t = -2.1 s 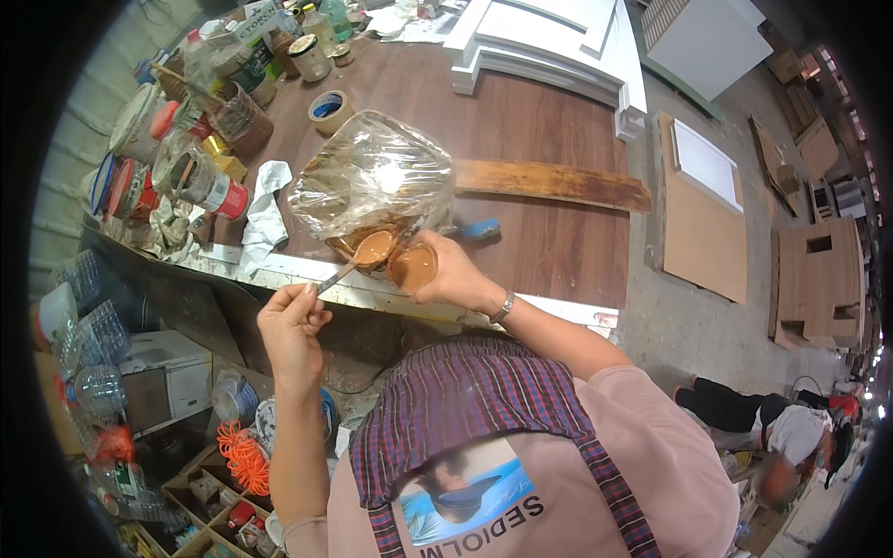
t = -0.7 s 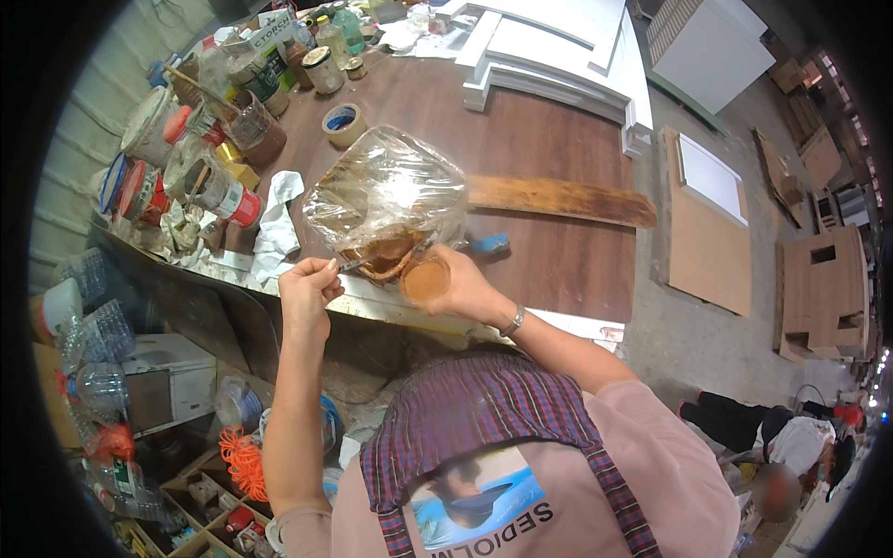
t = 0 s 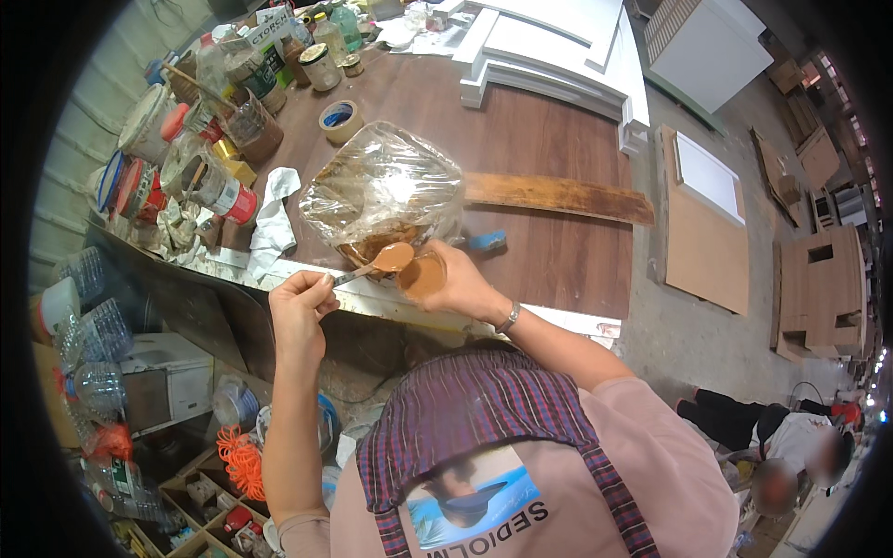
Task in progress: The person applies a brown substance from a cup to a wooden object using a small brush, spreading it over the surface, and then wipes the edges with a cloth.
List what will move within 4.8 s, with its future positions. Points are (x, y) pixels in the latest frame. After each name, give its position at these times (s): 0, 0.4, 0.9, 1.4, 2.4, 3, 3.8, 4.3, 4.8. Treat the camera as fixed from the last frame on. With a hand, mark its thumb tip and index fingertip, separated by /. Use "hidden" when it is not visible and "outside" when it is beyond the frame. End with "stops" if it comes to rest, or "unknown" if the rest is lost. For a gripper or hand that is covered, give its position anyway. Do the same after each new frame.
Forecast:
metal spoon: (367, 269) (389, 280) (397, 286) (395, 285) (353, 259) (360, 254) (358, 259) (366, 264) (401, 288)
left hand: (328, 275)/(329, 282) (356, 307)/(352, 304) (370, 325)/(367, 318) (370, 315)/(367, 309) (327, 265)/(324, 274) (342, 248)/(343, 257) (326, 262)/(325, 269) (328, 273)/(327, 279) (374, 315)/(373, 311)

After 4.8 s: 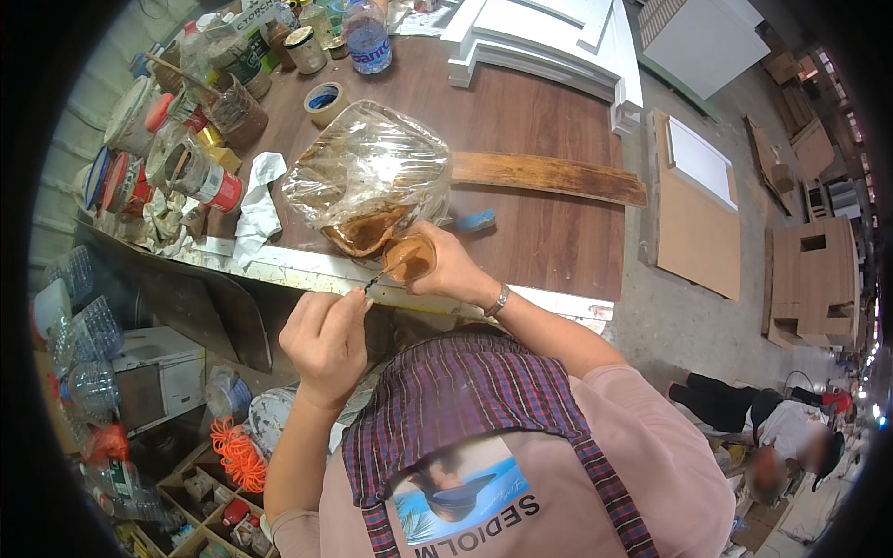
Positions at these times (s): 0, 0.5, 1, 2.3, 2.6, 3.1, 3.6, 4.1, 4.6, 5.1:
small clear cup of brown paste: (409, 258) (408, 260) (409, 260) (406, 255) (409, 255) (429, 265) (457, 280) (420, 309) (350, 315) (279, 287)
metal spoon: (385, 271) (387, 276) (392, 283) (382, 281) (381, 281) (409, 296) (435, 319) (392, 338) (326, 347) (254, 315)
left hand: (358, 299)/(356, 294) (366, 313)/(365, 303) (374, 317)/(372, 308) (361, 317)/(358, 313) (361, 317)/(358, 311) (391, 333)/(389, 326) (412, 357)/(417, 347) (385, 369)/(377, 362) (324, 384)/(316, 378) (253, 351)/(244, 345)
right hand: (409, 288)/(404, 244) (406, 288)/(401, 244) (406, 289)/(402, 246) (411, 284)/(405, 243) (411, 284)/(404, 241) (419, 296)/(411, 245) (452, 315)/(438, 259) (423, 339)/(398, 291) (353, 343)/(333, 302) (281, 315)/(271, 273)

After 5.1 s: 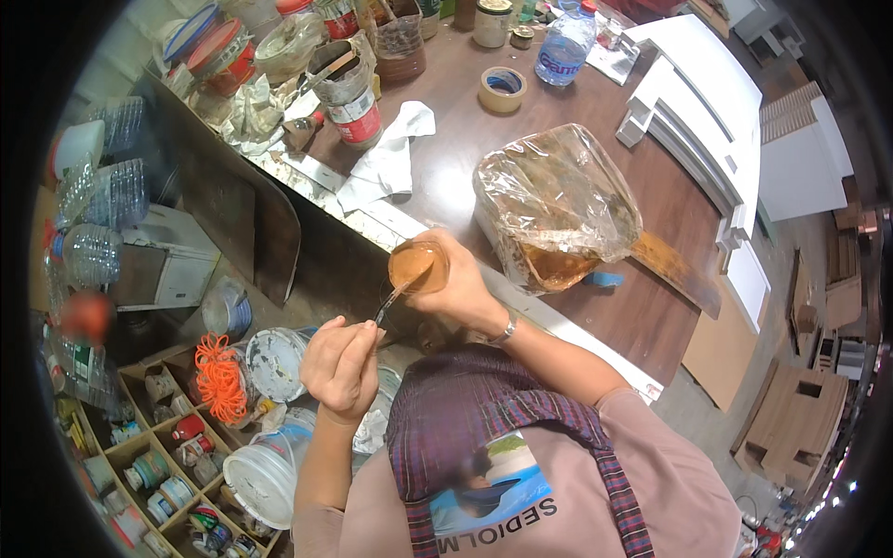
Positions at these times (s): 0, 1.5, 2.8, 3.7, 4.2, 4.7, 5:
small clear cup of brown paste: (417, 266) (318, 170) (311, 167) (311, 181) (316, 189) (319, 201) (351, 197)
metal spoon: (395, 294) (289, 174) (281, 164) (290, 165) hidden hidden hidden
cut plastic bottle top with red cap: (303, 130) (303, 130) (303, 130) (303, 130) (302, 135) (260, 44) (272, 46)
left hand: (372, 331)/(374, 326) (266, 192)/(260, 187) (261, 177)/(262, 179) (297, 172)/(280, 146) (307, 151)/(289, 121) (262, 55)/(254, 34) (270, 54)/(266, 34)
right hand: (409, 298)/(411, 247) (304, 190)/(323, 158) (301, 184)/(315, 156) (297, 200)/(316, 165) (302, 209)/(319, 172) (304, 219)/(325, 182) (334, 212)/(362, 178)

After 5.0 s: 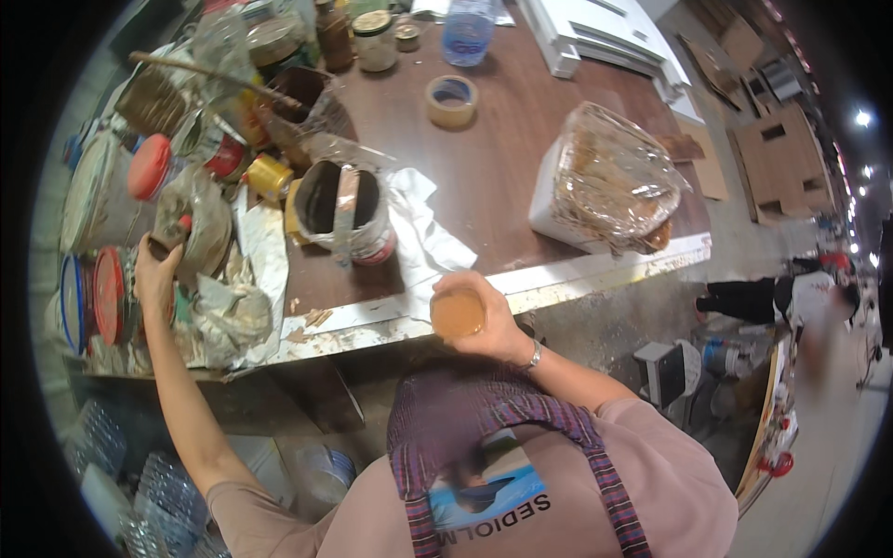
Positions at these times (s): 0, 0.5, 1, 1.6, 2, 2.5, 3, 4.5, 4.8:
small clear cup of brown paste: (458, 312) (485, 247) (341, 306) (313, 290) (308, 292) (310, 291) (303, 295) stops
crumpled stained rag: (232, 312) (232, 312) (232, 312) (232, 312) (232, 312) (232, 312) (232, 312) (231, 313) (239, 291)
left hand: (174, 247)/(149, 232) (167, 257)/(131, 246) (261, 380)/(249, 367) (301, 402)/(295, 394) (329, 387)/(321, 381) (269, 385)/(259, 379) (217, 326)/(212, 331) (154, 343)/(159, 344) (213, 325)/(206, 323)
right hand: (450, 337)/(444, 287) (466, 268)/(478, 227) (344, 331)/(333, 287) (320, 312)/(304, 273) (330, 313)/(301, 274) (334, 306)/(302, 256) (356, 309)/(317, 252) (243, 267)/(241, 261) (237, 257)/(237, 252)

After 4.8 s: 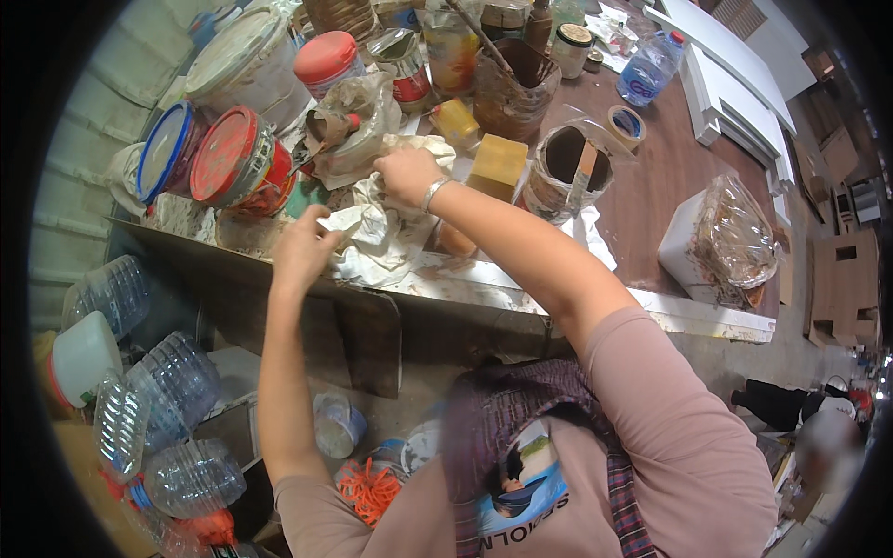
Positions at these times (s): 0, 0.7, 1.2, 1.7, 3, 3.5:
crumpled stained rag: (377, 212) (367, 199) (337, 201) (294, 205) (554, 384) (685, 370)
left hand: (338, 231)/(328, 227) (298, 226)/(276, 207) (291, 194)/(292, 178) (312, 219)/(316, 210) (505, 390)/(505, 384) (669, 374)/(664, 364)
right hand: (388, 180)/(387, 176) (380, 158)/(379, 156) (324, 178)/(325, 160) (304, 191)/(296, 178) (545, 378)/(546, 355) (680, 378)/(676, 359)

